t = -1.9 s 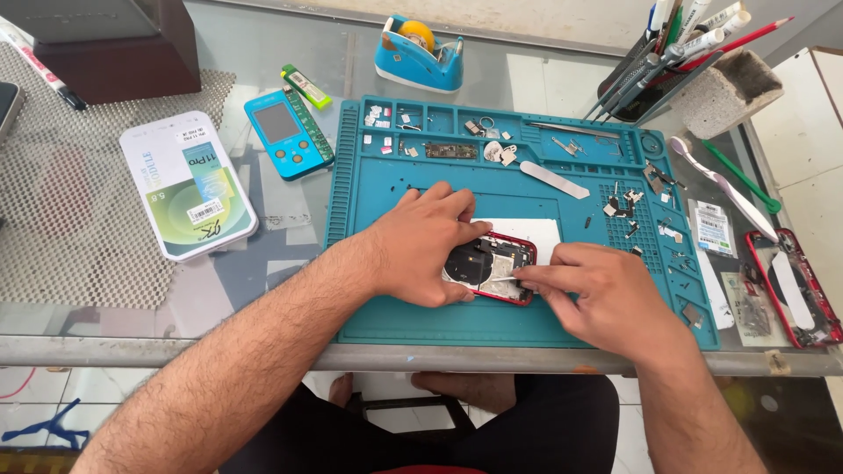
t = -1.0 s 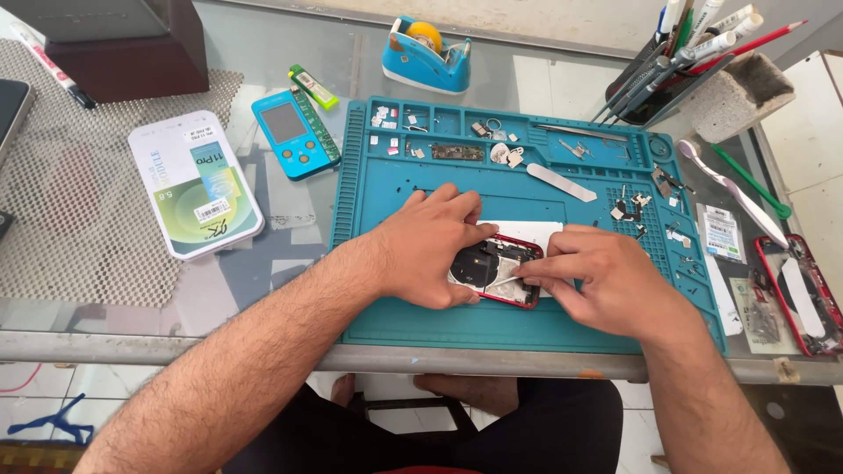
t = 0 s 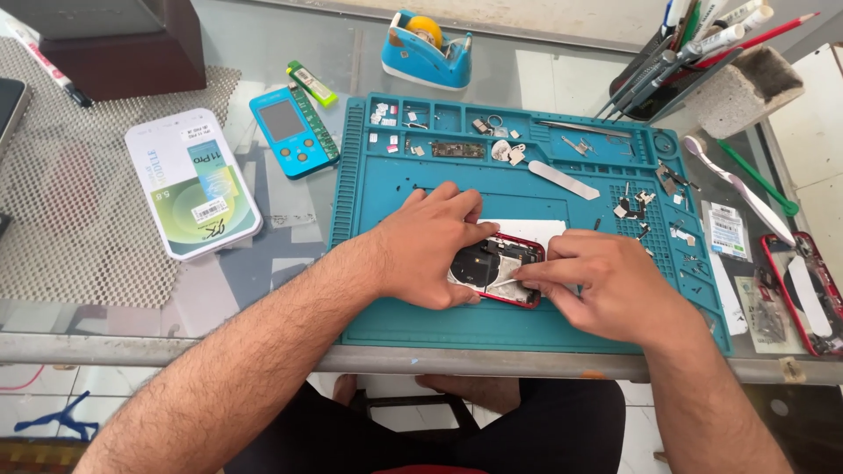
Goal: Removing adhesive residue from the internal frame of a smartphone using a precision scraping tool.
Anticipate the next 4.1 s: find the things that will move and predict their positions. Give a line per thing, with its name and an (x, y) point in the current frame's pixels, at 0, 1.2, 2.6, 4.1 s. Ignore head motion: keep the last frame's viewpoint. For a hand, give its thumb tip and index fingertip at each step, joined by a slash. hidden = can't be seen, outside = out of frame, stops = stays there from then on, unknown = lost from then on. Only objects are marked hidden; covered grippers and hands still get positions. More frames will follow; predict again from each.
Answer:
right hand: (527, 277)/(521, 283) (524, 281)/(518, 285) (530, 278)/(523, 278) (789, 149)/(789, 97)

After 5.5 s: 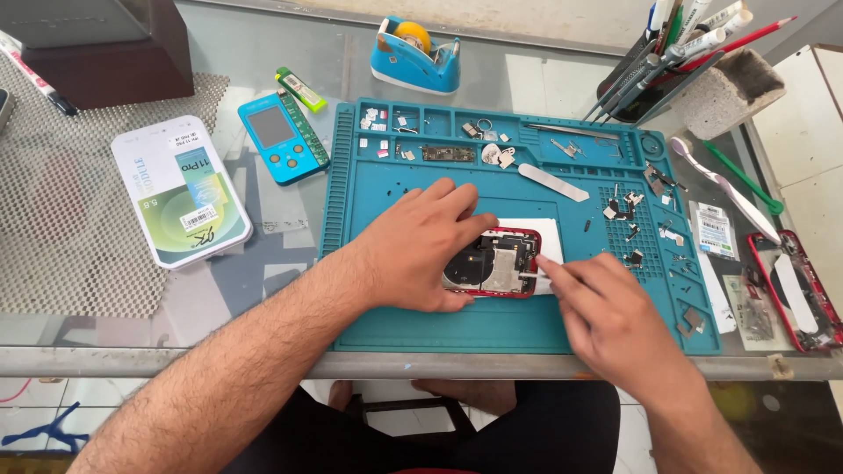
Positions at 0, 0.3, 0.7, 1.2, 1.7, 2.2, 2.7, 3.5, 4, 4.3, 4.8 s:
thin metal scraping tool: (532, 275) (552, 290) (540, 289) (520, 274) (745, 209) (831, 197) (783, 113) (661, 162) (558, 203) (558, 198) (547, 219)
left hand: (472, 306)/(492, 219) (467, 307)/(491, 220) (468, 307)/(491, 220) (469, 308)/(486, 219) (469, 303)/(475, 220) (466, 302)/(478, 222) (467, 302)/(481, 222) (475, 305)/(478, 218) (467, 301)/(483, 222) (467, 296)/(479, 224) (473, 297)/(477, 226)
right hand: (563, 289)/(540, 260) (544, 293)/(516, 280) (532, 293)/(505, 280) (549, 283)/(527, 266) (762, 222)/(761, 198) (842, 215)/(836, 190) (798, 127)/(787, 113) (746, 150)/(747, 135) (561, 203)/(561, 196) (579, 195)/(564, 196) (559, 224)/(552, 219)

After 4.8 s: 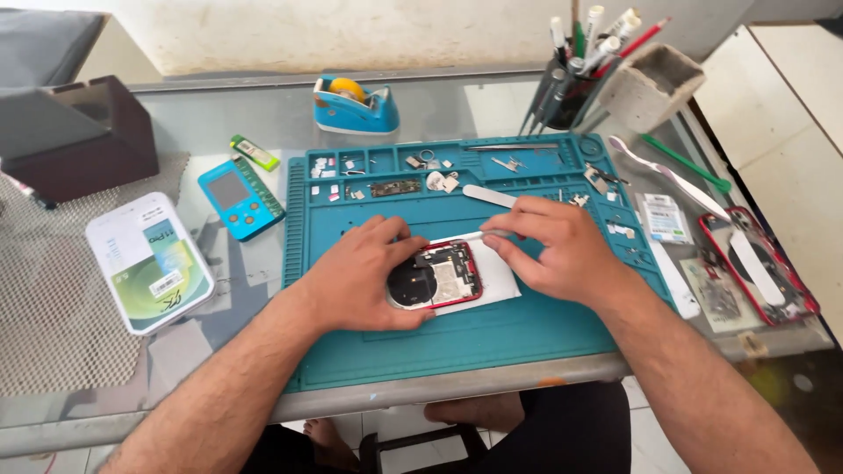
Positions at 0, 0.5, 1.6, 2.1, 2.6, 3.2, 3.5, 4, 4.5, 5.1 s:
red open smartphone frame: (427, 279) (434, 274) (432, 275) (433, 275) (432, 275) (432, 280) (435, 281) (422, 275) (424, 264) (417, 257)
thin metal scraping tool: (479, 234) (476, 268) (472, 269) (470, 272) (467, 270) (454, 247) (454, 258) (456, 267) (471, 263) (453, 263)
left hand: (428, 317)/(426, 249) (435, 313)/(431, 245) (435, 312)/(431, 244) (437, 312)/(431, 244) (436, 311)/(430, 244) (432, 313)/(426, 241) (427, 320)/(429, 246) (397, 294)/(420, 228) (417, 267)/(365, 278) (418, 326)/(399, 267)
right hand: (490, 238)/(484, 234) (491, 262)/(481, 260) (488, 274)/(483, 272) (489, 274)/(480, 271) (484, 271)/(476, 269) (468, 239)/(460, 240) (466, 253)/(459, 248) (467, 261)/(456, 258) (473, 277)/(466, 266) (468, 264)/(461, 259)

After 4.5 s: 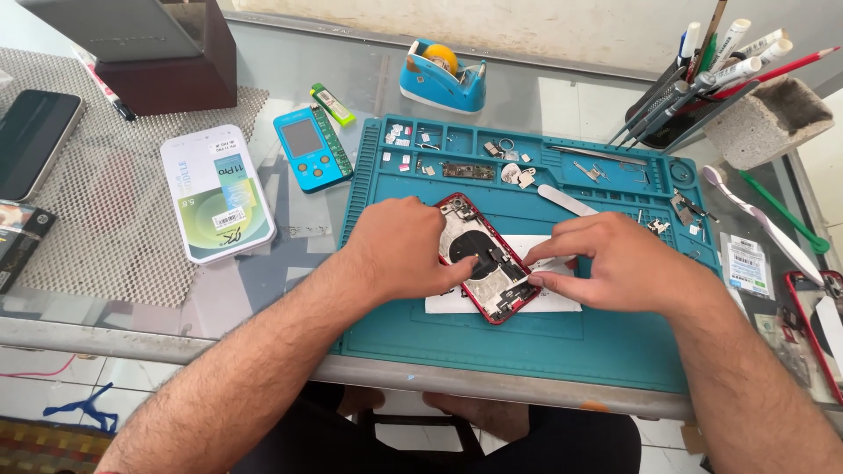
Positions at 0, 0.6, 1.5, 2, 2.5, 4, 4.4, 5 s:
thin metal scraping tool: (535, 267) (515, 264) (509, 263) stops
left hand: (476, 260)/(419, 260) (470, 322)/(460, 256) (468, 324)/(454, 261) (468, 323)/(453, 263) (463, 317)/(448, 261) (466, 322)/(454, 262) stops
right hand: (535, 282)/(528, 270) (533, 268)/(524, 261) (534, 269)/(517, 262) (529, 272)/(507, 263) (523, 266)/(512, 264) (533, 270)/(517, 262) stops

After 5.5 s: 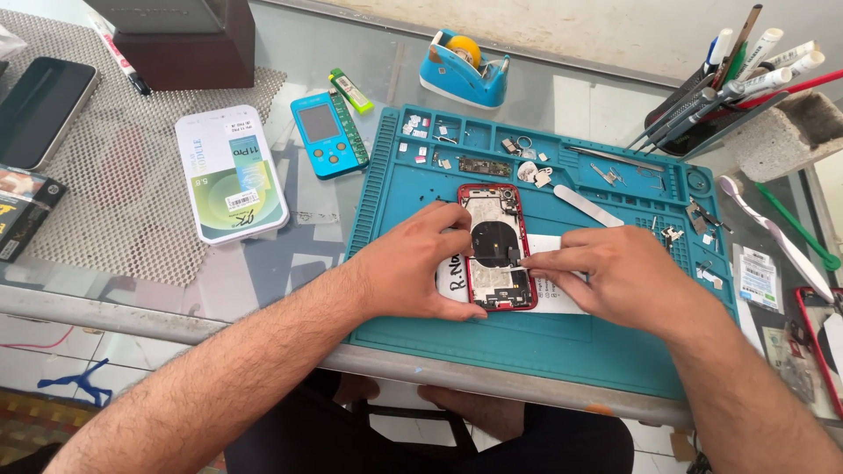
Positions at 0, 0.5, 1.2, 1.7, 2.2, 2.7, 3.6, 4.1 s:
thin metal scraping tool: (519, 269) (520, 270) (523, 267) (520, 272) (513, 274) (619, 221) (813, 147) hidden
right hand: (543, 274)/(527, 267) (542, 267)/(528, 266) (551, 272)/(532, 266) (545, 279)/(524, 272) (530, 273)/(518, 270) (624, 224)/(611, 211) outside/(823, 143) outside/(824, 150)

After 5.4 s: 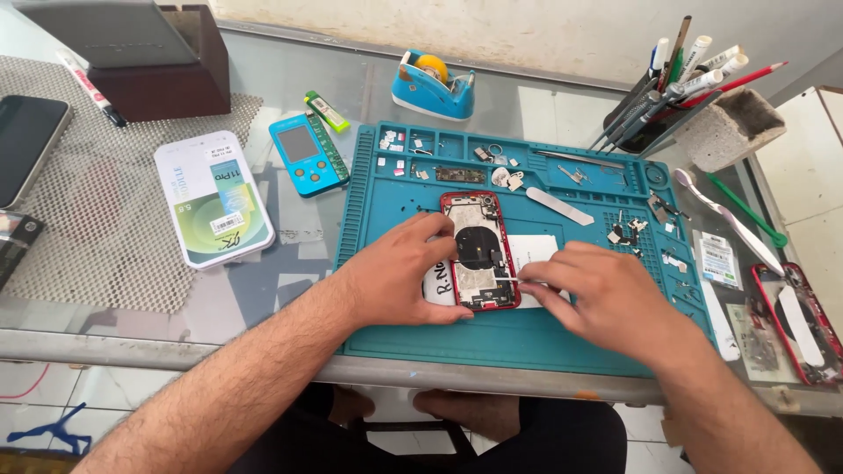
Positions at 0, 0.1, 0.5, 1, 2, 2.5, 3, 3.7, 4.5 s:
thin metal scraping tool: (511, 279) (508, 282) (488, 289) (486, 291) (470, 292) (467, 287) (468, 287) (478, 281) (483, 285)
right hand: (534, 285)/(520, 276) (527, 283)/(516, 281) (499, 290)/(492, 291) (503, 291)/(495, 294) (488, 316)/(478, 292) (483, 315)/(475, 287) (483, 313)/(474, 286) (491, 295)/(482, 279) (497, 298)/(490, 288)

